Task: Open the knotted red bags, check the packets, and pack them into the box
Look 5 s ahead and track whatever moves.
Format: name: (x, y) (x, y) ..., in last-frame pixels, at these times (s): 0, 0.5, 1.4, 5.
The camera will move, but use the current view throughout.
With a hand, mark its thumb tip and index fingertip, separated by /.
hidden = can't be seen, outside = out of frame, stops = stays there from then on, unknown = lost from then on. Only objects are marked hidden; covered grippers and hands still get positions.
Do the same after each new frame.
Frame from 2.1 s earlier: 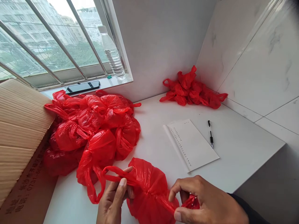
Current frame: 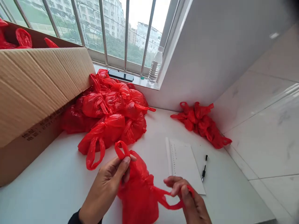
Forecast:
red plastic bag with long loop handles: (139, 190) (146, 187) (143, 177) (68, 142)
red plastic bag of packets: (201, 113) (201, 113) (201, 113) (151, 163)
left hand: (131, 160)/(134, 161) (130, 161)/(132, 156) (139, 188)/(136, 169) (133, 177)/(136, 165)

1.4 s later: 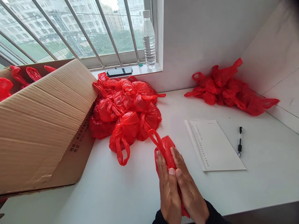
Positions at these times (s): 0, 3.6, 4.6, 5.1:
red plastic bag with long loop handles: (168, 162) (95, 148) stops
red plastic bag of packets: (224, 75) (172, 147) (175, 163) (174, 163)
left hand: (167, 171)/(160, 156) (157, 165)/(158, 154) (171, 188)/(186, 172) (156, 168)/(164, 170)
right hand: (175, 170)/(172, 150) (180, 191)/(173, 158) (179, 145)/(177, 140) (181, 133)/(183, 139)

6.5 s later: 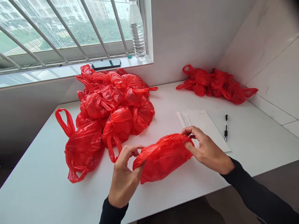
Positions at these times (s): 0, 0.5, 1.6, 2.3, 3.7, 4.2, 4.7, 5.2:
red plastic bag of packets: (164, 157) (161, 154) (157, 174) (153, 173) (156, 163) (164, 171) (169, 177) (175, 180)
left hand: (146, 157)/(146, 149) (131, 150)/(129, 143) (138, 162)/(134, 155) (131, 165)/(126, 156) unknown
right hand: (183, 141)/(180, 136) (199, 133)/(201, 125) (173, 151)/(167, 154) (164, 167)/(159, 166) (175, 149)/(170, 128) (168, 153)/(164, 140) (209, 130)/(200, 134) (180, 178)/(174, 186)

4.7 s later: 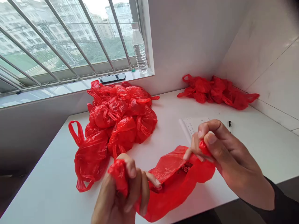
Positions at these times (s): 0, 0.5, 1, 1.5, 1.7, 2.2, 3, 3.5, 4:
red plastic bag of packets: (171, 184) (174, 186) (178, 176) (151, 181) (181, 178) (171, 180) (173, 181) (164, 173) (165, 185)
right hand: (205, 139)/(198, 143) (176, 181)/(173, 189) (179, 154)/(175, 138) (166, 191)/(145, 167) (177, 173)/(161, 152) (176, 176)/(179, 178) (165, 156)/(162, 160) (185, 153)/(186, 160) (190, 153)/(179, 164)

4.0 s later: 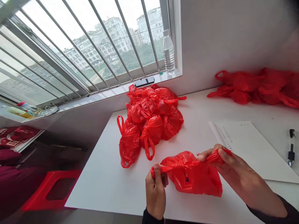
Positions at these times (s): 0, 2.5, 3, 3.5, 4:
small knotted red plastic bag: (241, 82) (234, 76) (246, 67) (192, 138) (191, 151)
right hand: (222, 151)/(208, 160) (235, 79)/(242, 69) (266, 50)/(262, 50) (202, 155)/(195, 150) (207, 156)/(199, 149)

